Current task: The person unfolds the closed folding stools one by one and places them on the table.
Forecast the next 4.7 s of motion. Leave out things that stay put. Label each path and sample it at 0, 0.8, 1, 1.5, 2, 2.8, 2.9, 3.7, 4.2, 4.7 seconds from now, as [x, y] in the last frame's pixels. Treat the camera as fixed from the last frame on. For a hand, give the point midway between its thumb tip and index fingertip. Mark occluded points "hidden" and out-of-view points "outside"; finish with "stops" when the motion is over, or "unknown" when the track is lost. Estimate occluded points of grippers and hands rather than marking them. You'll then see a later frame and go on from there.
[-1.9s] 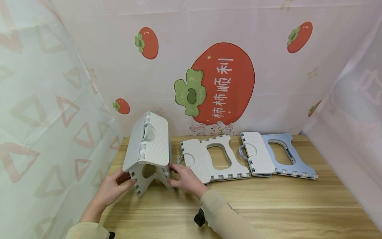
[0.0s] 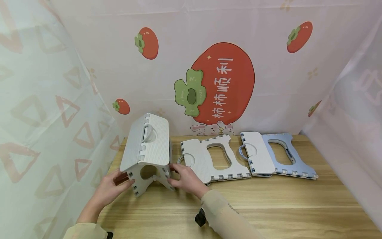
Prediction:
left hand: [129, 175] [128, 174] [127, 175] [127, 175] [127, 174] [123, 174] [120, 172] [126, 149] [133, 148] [134, 149]

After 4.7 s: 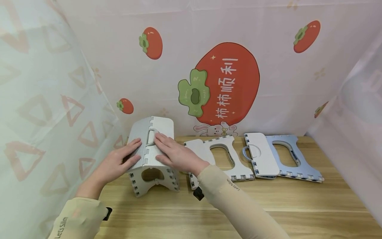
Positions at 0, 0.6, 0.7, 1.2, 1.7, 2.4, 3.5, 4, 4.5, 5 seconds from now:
right hand: [152, 148] [154, 150] [154, 150] [153, 149] [155, 147] [179, 148] [207, 156] [212, 163] [217, 173] [222, 181]

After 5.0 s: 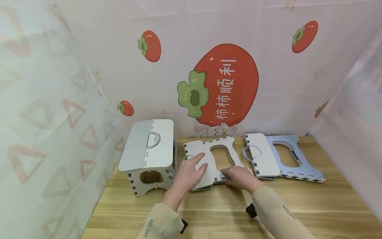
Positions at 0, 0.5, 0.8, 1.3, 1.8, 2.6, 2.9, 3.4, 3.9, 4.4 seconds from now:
left hand: [203, 159] [199, 157] [197, 157] [195, 159] [194, 161] [189, 164] [188, 165] [184, 162] stops

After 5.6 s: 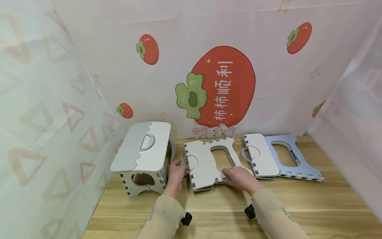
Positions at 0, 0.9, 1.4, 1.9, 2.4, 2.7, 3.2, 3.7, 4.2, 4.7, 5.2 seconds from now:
white folding stool: [215, 163] [216, 161] [217, 160] [217, 159] [217, 158] [217, 157] [216, 157] [216, 155] [214, 155] stops
left hand: [180, 163] [180, 158] [181, 154] [181, 152] [182, 149] [183, 147] [184, 145] [185, 142] [186, 138] [186, 135] [186, 132]
right hand: [223, 181] [224, 179] [224, 177] [224, 177] [224, 176] [223, 174] [224, 174] [223, 173] [222, 173] [220, 173] [218, 173]

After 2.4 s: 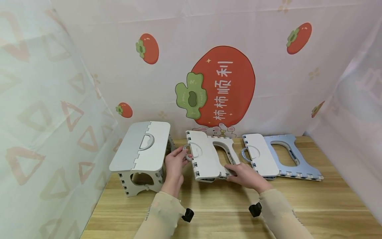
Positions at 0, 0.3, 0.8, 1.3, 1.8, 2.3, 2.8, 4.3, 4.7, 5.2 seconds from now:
white folding stool: [216, 158] [216, 157] [216, 157] [215, 155] [213, 155] [212, 155] [211, 154] [207, 153] stops
left hand: [182, 148] [182, 146] [183, 144] [185, 142] [186, 138] [186, 135] [186, 132] [189, 126] [190, 125] [192, 124]
right hand: [223, 176] [223, 174] [223, 174] [223, 173] [221, 173] [219, 173] [217, 173] [210, 174] [207, 175] [205, 177]

